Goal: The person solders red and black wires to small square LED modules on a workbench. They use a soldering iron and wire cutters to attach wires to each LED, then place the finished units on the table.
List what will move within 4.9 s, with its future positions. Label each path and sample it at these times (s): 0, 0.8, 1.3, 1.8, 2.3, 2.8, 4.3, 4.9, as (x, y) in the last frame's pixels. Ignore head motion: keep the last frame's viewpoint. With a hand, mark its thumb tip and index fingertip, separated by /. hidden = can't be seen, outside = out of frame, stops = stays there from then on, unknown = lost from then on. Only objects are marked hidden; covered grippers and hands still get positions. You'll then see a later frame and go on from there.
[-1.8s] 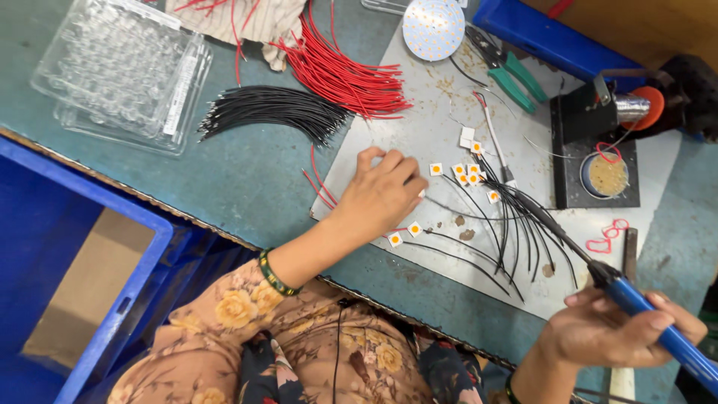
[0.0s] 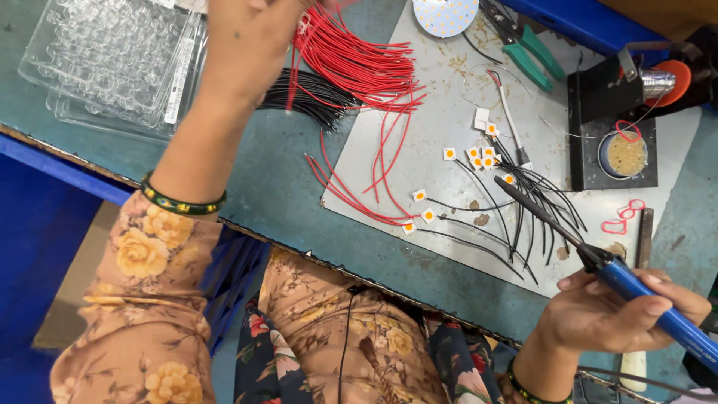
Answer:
blue-handled soldering iron: (615, 275) outside (566, 243) outside hidden hidden outside outside
single red wire: (294, 73) (295, 106) (336, 127) (344, 132) (341, 144) (322, 152) (467, 206) (383, 254)
left hand: (311, 1)/(315, 9) (254, 56)/(250, 53) (316, 121)/(312, 95) (313, 109)/(306, 95) (317, 117)/(322, 109) (299, 126)/(303, 118) (375, 149)/(389, 155) (369, 209)/(367, 208)
right hand: (666, 307)/(652, 289) outside (623, 256)/(626, 236) outside outside/(717, 127) (583, 93)/(574, 90) (535, 195)/(517, 198) (491, 241)/(475, 253)

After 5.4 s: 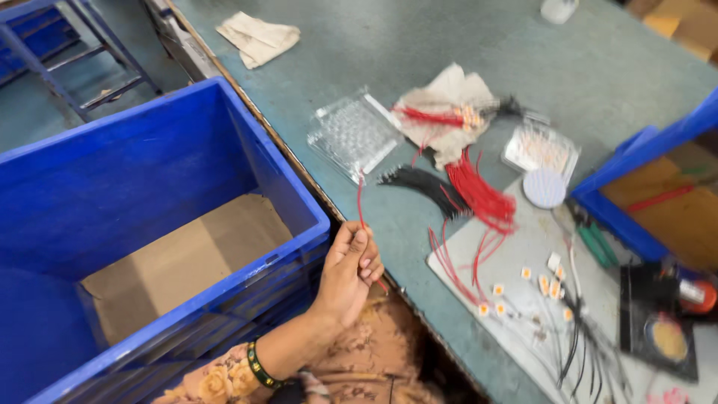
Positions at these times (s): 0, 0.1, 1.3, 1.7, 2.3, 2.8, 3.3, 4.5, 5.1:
single red wire: (366, 233) (383, 230) (566, 383) (574, 402) (559, 395) (554, 396) (561, 399) hidden hidden
single red wire: hidden hidden hidden hidden hidden hidden hidden (468, 161) (421, 195)
few loose red wires: (486, 249) (486, 249) (512, 246) (534, 225) (571, 175) (517, 182) hidden hidden hidden
left hand: (365, 229)/(373, 236) (374, 235)/(381, 240) (505, 256)/(495, 233) (520, 233)/(513, 223) (548, 167)/(553, 157) (518, 173)/(517, 172) (470, 149)/(472, 144) (459, 146)/(463, 146) (429, 121)/(424, 124)
right hand: (570, 375)/(554, 370) (570, 371)/(554, 365) (581, 385)/(562, 380) outside/(565, 398) (570, 396)/(550, 392) (568, 396)/(548, 392) (578, 398)/(557, 397) (500, 166)/(502, 157) (491, 168)/(497, 156)

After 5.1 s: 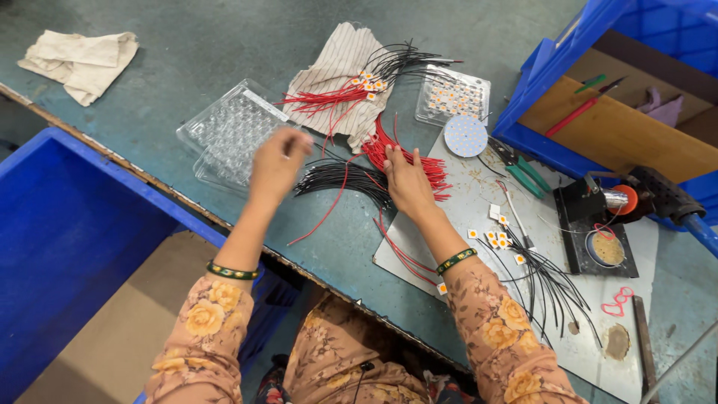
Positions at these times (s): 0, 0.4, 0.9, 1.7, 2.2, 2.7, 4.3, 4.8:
blue-handled soldering iron: (696, 227) (696, 227) (696, 227) (696, 227) (696, 227) (696, 227) hidden outside
single red wire: (328, 211) (338, 183) (280, 172) (391, 229) (423, 256) (412, 251) (399, 273) (395, 274)
clear plastic tray: (236, 129) (236, 129) (238, 139) (238, 171) stops
left hand: (308, 138)/(306, 141) (336, 192)/(326, 186) (283, 183)/(277, 179) (350, 204)/(347, 194) (418, 249)/(422, 245) (439, 261)/(440, 252) (425, 287)/(428, 281) (425, 286)/(429, 280)
right hand: (387, 161)/(390, 148) (383, 165)/(387, 150) (384, 169)/(388, 157) (521, 276)/(519, 263) (577, 315)/(572, 311) (605, 327)/(600, 321) outside outside

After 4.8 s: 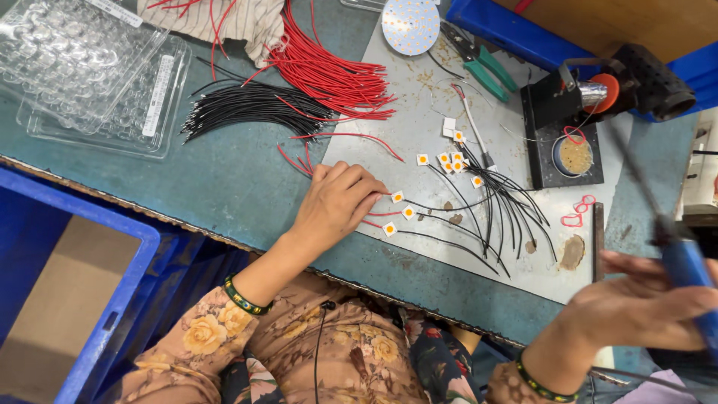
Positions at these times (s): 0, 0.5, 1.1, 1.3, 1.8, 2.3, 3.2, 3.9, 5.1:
blue-handled soldering iron: (680, 256) outside (687, 152) (673, 154) (671, 139) (687, 132) stops
red-handled wire cutters: (524, 6) (524, 6) (524, 6) (524, 6) (524, 6) (524, 6) (662, 78) (495, 226) (444, 240)
single red wire: (342, 191) (348, 185) (345, 189) (344, 190) (344, 188) (346, 189) (349, 187) (362, 204) (381, 231)
left hand: (377, 199)/(382, 193) (379, 197)/(383, 191) (378, 197)/(380, 191) (377, 198)/(380, 191) (380, 198)/(382, 192) (382, 201)/(384, 195) (390, 193)/(390, 184) (398, 206)/(404, 191) (414, 235)/(424, 223)
right hand: (697, 302)/(679, 276) outside (712, 159)/(696, 157) (694, 163)/(675, 159) (693, 140)/(687, 138) (579, 51)/(584, 45) outside (476, 211)/(482, 198) (424, 227)/(435, 221)

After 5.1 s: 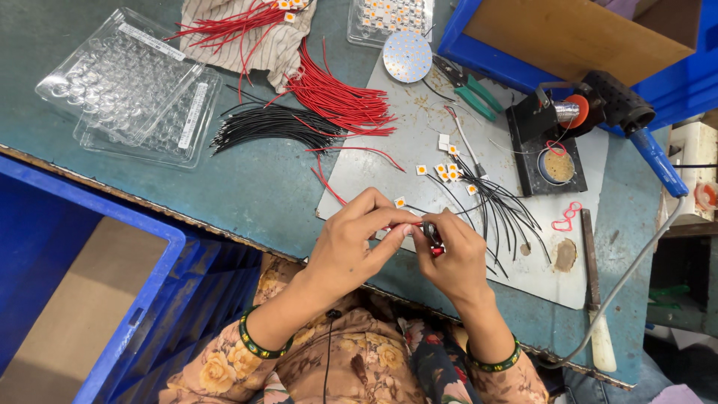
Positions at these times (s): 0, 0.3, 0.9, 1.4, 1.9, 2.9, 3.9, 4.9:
blue-handled soldering iron: (642, 139) (642, 139) (642, 139) (642, 139) (653, 169) (455, 260) (449, 247) (447, 247)
red-handled wire cutters: (433, 238) (449, 241) (566, 273) (558, 269) stops
single red wire: (376, 224) (380, 226) (371, 193) (360, 197) (331, 195) (333, 207) stops
left hand: (405, 228)/(415, 216) (410, 229)/(419, 218) (385, 208)/(398, 196) (376, 205)/(386, 187) (360, 208)/(372, 197) (374, 217)/(375, 211) (372, 217)/(374, 211) (371, 211)/(373, 206)
right hand: (414, 227)/(424, 220) (422, 229)/(434, 213) (546, 255)/(573, 247) (596, 218)/(639, 215) (670, 160)/(665, 161) (467, 288)/(481, 268) (462, 266)/(473, 253) (458, 265)/(468, 251)

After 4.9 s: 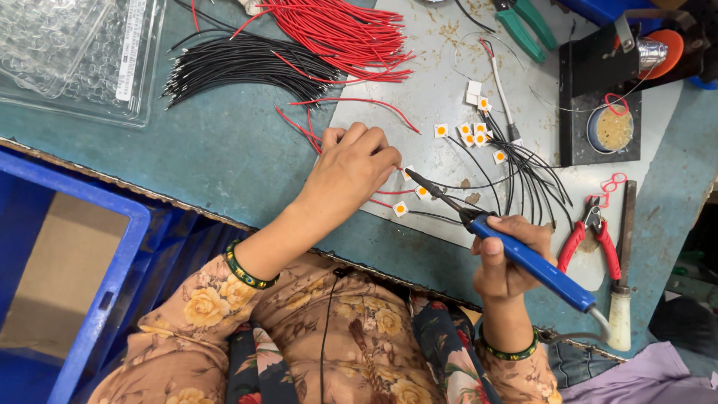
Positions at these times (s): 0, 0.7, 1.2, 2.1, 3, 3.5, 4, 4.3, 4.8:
blue-handled soldering iron: (486, 228) (483, 224) (478, 222) (452, 220) (477, 233) (559, 246) (613, 270) (646, 296) (630, 281)
square LED module with black lead: (407, 174) (407, 174) (407, 174) (407, 174) (406, 174) (407, 186) (427, 204) stops
square LED module with black lead: (441, 131) (441, 131) (441, 131) (441, 131) (441, 131) (441, 131) (441, 131) (436, 125) (432, 176)
single red wire: (342, 159) (341, 160) (340, 158) (336, 159) (332, 167) (340, 172) (363, 183) stops
left hand: (389, 170)/(393, 164) (389, 171)/(394, 167) (389, 170)/(394, 166) (388, 171)/(392, 167) (389, 176)/(390, 166) (394, 187)/(391, 180) (411, 147)/(419, 129) (438, 126)/(441, 118) (404, 130)/(414, 109)
right hand: (491, 240)/(503, 222) (491, 235)/(502, 220) (486, 233)/(496, 218) (457, 221)/(473, 214) (500, 245)/(516, 230) (587, 263)/(590, 245) (616, 282)/(611, 259) (630, 309)/(625, 284) (619, 293)/(618, 270)

